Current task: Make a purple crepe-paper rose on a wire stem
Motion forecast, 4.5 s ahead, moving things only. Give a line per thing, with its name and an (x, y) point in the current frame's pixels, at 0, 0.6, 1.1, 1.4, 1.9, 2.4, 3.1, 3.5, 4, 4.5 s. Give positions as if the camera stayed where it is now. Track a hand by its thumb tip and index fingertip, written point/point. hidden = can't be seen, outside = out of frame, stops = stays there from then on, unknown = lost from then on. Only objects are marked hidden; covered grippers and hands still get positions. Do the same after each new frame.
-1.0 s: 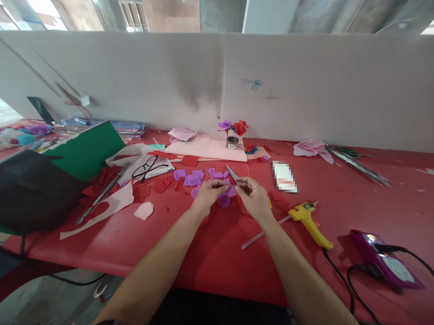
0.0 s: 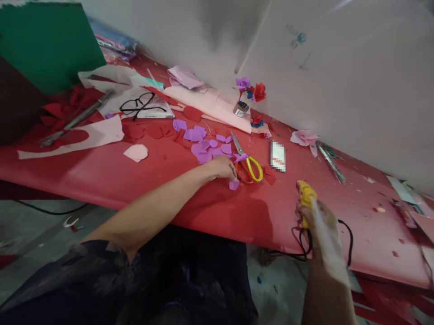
yellow hot glue gun: (277, 195) (262, 205) (253, 203) (254, 203) (254, 202) (259, 203) (260, 203) (254, 202) stops
left hand: (236, 181)/(237, 179) (233, 184)/(234, 178) (232, 184)/(234, 176) (229, 185)/(234, 178) stops

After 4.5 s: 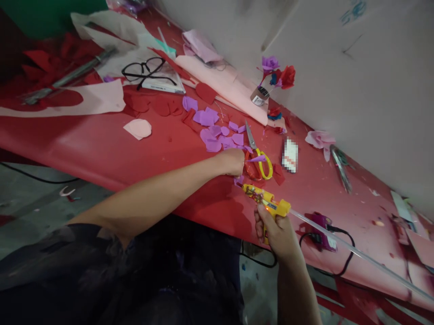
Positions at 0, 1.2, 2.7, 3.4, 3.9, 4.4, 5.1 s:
yellow hot glue gun: (266, 202) (276, 206) (299, 193) stops
purple paper rosebud on stem: (259, 159) (259, 159) hidden (283, 134) (277, 148) (271, 140) (280, 136)
purple crepe-paper petal: (239, 181) (238, 180) (265, 147) (275, 144) stops
right hand: (257, 204)/(255, 224) (269, 209)/(267, 224) (271, 146)/(266, 143) (286, 143)/(277, 143) (291, 144)/(280, 142) (288, 143)/(280, 141) (288, 143)/(280, 141)

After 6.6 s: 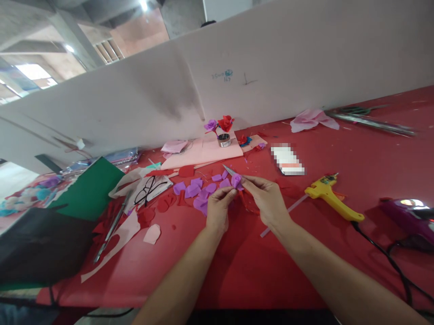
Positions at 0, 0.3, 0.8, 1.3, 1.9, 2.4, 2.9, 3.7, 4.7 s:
right hand: (241, 180)/(238, 175) (243, 182)/(241, 173) (237, 189)/(236, 183) (234, 194)/(232, 188) (234, 196)/(233, 193) (234, 197)/(233, 185) (235, 194)/(235, 189) (233, 193)/(232, 188) (231, 195)/(230, 187)

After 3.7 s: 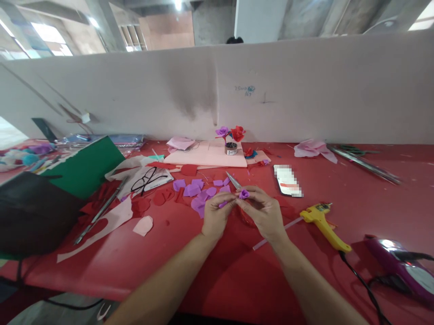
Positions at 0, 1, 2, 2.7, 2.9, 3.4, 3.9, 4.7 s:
purple paper rosebud on stem: (243, 195) (239, 194) (241, 195) (241, 197) (241, 195) (240, 194) (228, 184) (228, 184)
left hand: (238, 201)/(237, 199) (236, 201)/(237, 198) (235, 201)/(236, 198) (232, 201)/(237, 198) (236, 201)/(239, 198) (235, 200)/(237, 197) (229, 192)/(228, 190) (231, 194)/(230, 192)
right hand: (238, 201)/(238, 196) (235, 203)/(235, 194) (236, 201)/(236, 196) (235, 202)/(237, 191) (237, 199)/(238, 198) (236, 201)/(236, 191) (252, 188)/(248, 197) (249, 188)/(247, 196)

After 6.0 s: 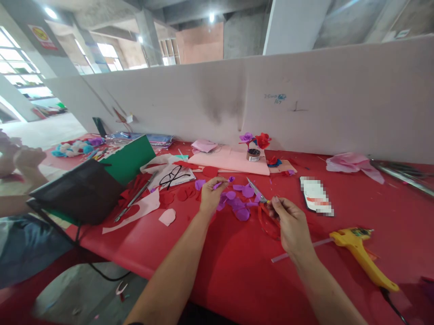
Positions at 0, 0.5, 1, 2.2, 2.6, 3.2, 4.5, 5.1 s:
purple paper rosebud on stem: (229, 181) (228, 184) (231, 184) (244, 192) (244, 191) (246, 193) (227, 184) (242, 197)
left hand: (228, 184)/(227, 183) (229, 192)/(225, 196) (233, 194)/(234, 198) (257, 206)/(255, 205) (260, 205)/(257, 208) (257, 199)/(255, 213) (227, 194)/(227, 188) (244, 200)/(245, 200)
right hand: (273, 199)/(270, 206) (270, 199)/(267, 206) (263, 201)/(261, 207) (258, 205)/(258, 203) (258, 205)/(258, 201) (261, 206)/(262, 203) (266, 200)/(263, 199) (256, 208)/(256, 201)

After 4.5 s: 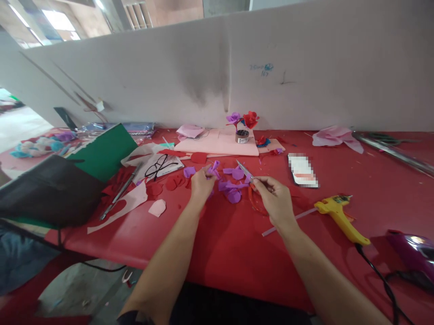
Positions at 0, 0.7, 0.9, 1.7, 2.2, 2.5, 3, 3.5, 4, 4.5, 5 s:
yellow hot glue gun: (337, 212) (337, 212) (337, 212) (337, 212) (333, 209) (356, 213) (300, 253) (289, 248) (290, 247) (298, 248) (292, 245)
purple paper rosebud on stem: (214, 167) (230, 179) (239, 178) (243, 198) (247, 211) stops
purple crepe-paper petal: hidden hidden hidden (243, 193) (253, 219) (255, 224) stops
left hand: (216, 178)/(217, 171) (233, 182)/(235, 182) (237, 180)/(239, 180) (250, 193)/(246, 193) (256, 213)/(255, 213) (256, 219)/(257, 218) (255, 222)/(256, 223) (254, 222)/(256, 223) (251, 225)/(256, 224) stops
right hand: (255, 179)/(252, 179) (245, 188)/(245, 181) (243, 189)/(243, 178) (258, 196)/(254, 182) (331, 223)/(346, 211) (347, 222)/(355, 216) (292, 266)/(294, 273) (282, 259)/(303, 284) (284, 258)/(307, 288) (290, 258)/(312, 288) (285, 256)/(304, 282)

